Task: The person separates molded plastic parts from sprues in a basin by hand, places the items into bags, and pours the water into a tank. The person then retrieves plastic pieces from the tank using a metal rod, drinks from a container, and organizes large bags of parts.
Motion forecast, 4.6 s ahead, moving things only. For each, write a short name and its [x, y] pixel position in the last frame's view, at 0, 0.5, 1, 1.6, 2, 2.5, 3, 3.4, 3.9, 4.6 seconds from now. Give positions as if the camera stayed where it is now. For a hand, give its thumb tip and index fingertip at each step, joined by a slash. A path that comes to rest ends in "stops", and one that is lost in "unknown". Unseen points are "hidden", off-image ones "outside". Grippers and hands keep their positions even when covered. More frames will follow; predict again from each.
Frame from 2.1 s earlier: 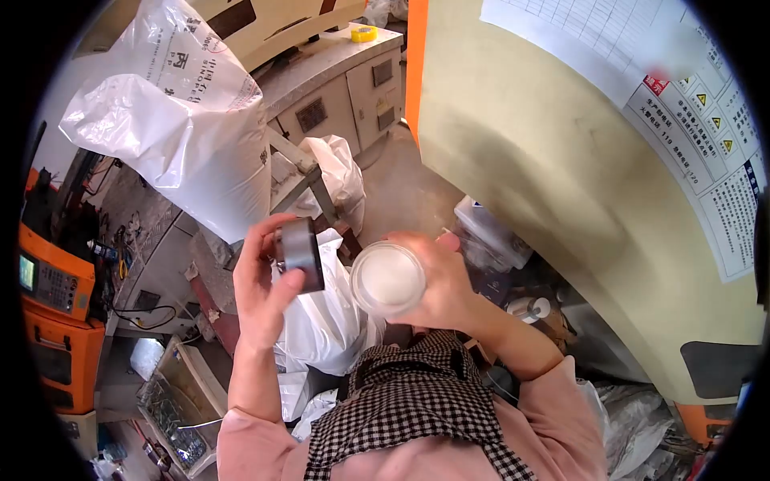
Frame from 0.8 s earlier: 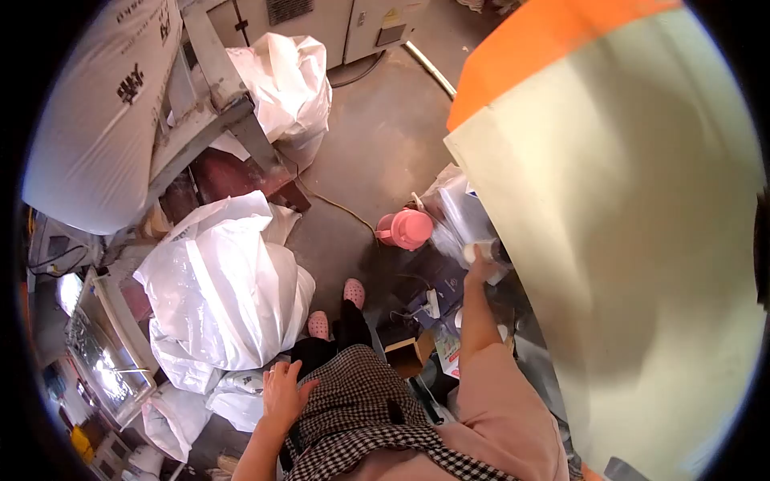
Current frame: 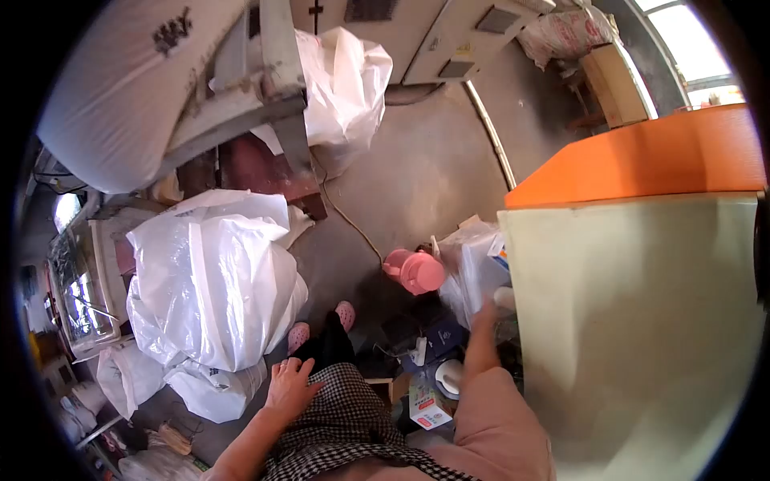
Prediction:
white drinking container: [507, 298] [507, 308] [508, 319] [508, 319] hidden hidden hidden hidden hidden hidden
left hand: [322, 386]/[311, 363] [368, 387]/[357, 355] [315, 398]/[307, 376] [256, 455]/[250, 445] outside outside outside outside outside outside
right hand: [484, 296]/[505, 310] [460, 338]/[459, 320] [477, 327]/[460, 322] [318, 443]/[318, 422] [245, 472]/[244, 455] outside/[230, 476] [208, 478]/[216, 471] outside [173, 480]/[169, 471] outside/[145, 472]

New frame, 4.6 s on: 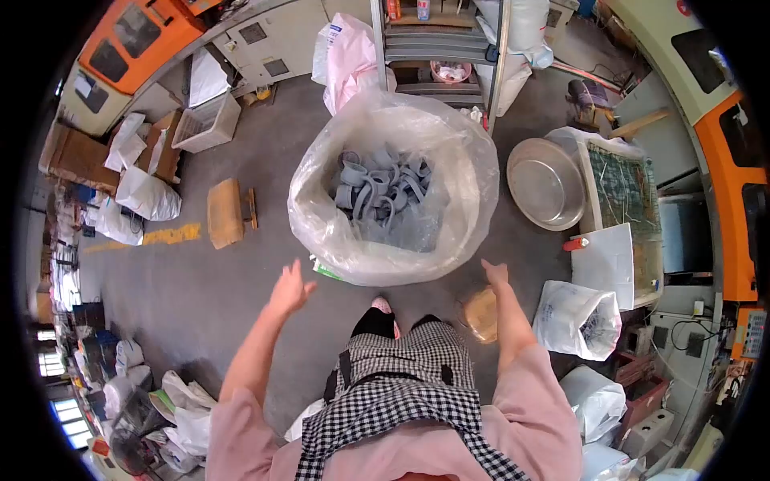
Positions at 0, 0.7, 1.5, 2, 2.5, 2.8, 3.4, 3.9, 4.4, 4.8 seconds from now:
large clear bag of gray molded parts: [392, 192] [390, 201] [352, 203] [355, 208] [350, 202] [351, 182] [358, 187] [354, 180] [356, 183] [369, 202]
left hand: [315, 287]/[297, 262] [325, 188]/[311, 178] [265, 207]/[262, 205] [260, 190]/[258, 193] [254, 158]/[257, 169] [242, 121]/[245, 130] [297, 204]/[298, 187] [248, 200]/[242, 202] [389, 135]/[404, 107] [423, 139]/[428, 125]
right hand: [483, 260]/[500, 261] [439, 229]/[460, 236] [403, 245]/[416, 247] [413, 216]/[428, 194] [434, 217]/[433, 211] [438, 221]/[443, 232] [367, 139]/[365, 108] [453, 121]/[457, 122] [409, 192]/[433, 154] [425, 224]/[438, 194]

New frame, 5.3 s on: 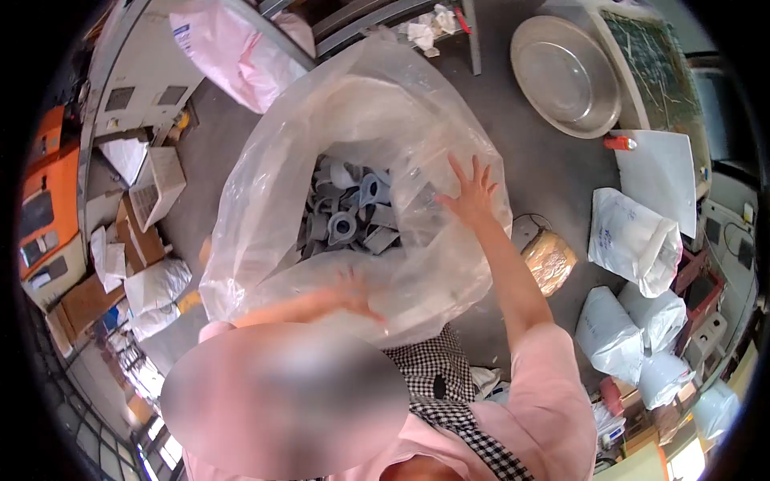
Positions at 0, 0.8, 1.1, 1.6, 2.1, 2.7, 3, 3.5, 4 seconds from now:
large clear bag of gray molded parts: [359, 207] [341, 217] [338, 219] [361, 201] stops
left hand: [385, 317]/[385, 279] [242, 191]/[240, 181] [347, 322]/[340, 293] [390, 385]/[393, 372] [411, 388]/[418, 369] [541, 380]/[532, 364] [598, 348]/[588, 334] [625, 331]/[611, 326] [631, 356]/[617, 363]
right hand: [439, 200]/[450, 159] [429, 205]/[428, 168] [430, 207]/[429, 168] [463, 345]/[477, 328] [489, 432]/[486, 420] [559, 430]/[559, 414] [613, 383]/[613, 377] [690, 275]/[689, 275] [666, 226]/[667, 224]

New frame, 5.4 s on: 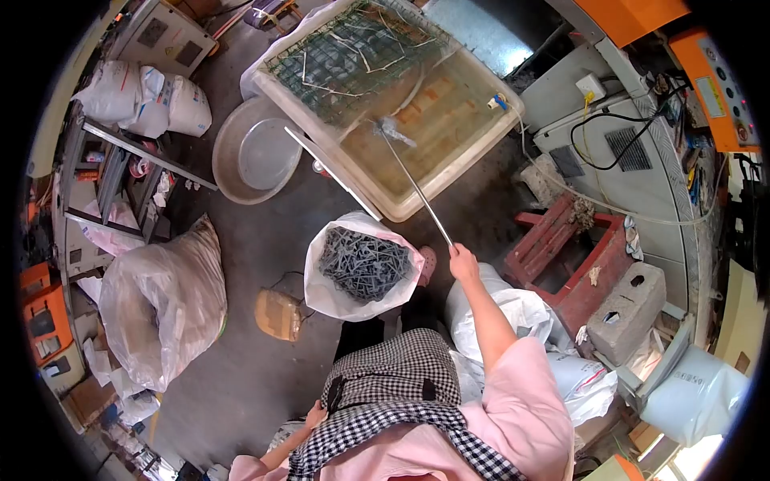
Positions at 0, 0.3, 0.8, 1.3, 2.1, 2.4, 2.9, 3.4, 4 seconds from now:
long metal rod: [415, 186] [423, 190] [442, 185] [419, 163] [381, 130] [393, 139] [423, 182] [396, 153] [394, 171]
gray molded plastic piece: [392, 131] [390, 122] [386, 116] [374, 111] [348, 101] hidden hidden hidden hidden
left hand: [328, 407]/[322, 404] [330, 403]/[324, 400] [333, 404]/[326, 402] [349, 405]/[338, 409] [359, 420]/[347, 422] [355, 417]/[342, 420] [339, 408]/[325, 407] [327, 397]/[318, 396] [307, 326]/[302, 319]
right hand: [453, 247]/[455, 246] [471, 263]/[472, 258] [483, 250]/[484, 245] [462, 217]/[463, 213] [405, 158]/[406, 159] [427, 184]/[427, 183] [476, 272]/[477, 265] [442, 227]/[447, 213] [435, 374]/[446, 370]

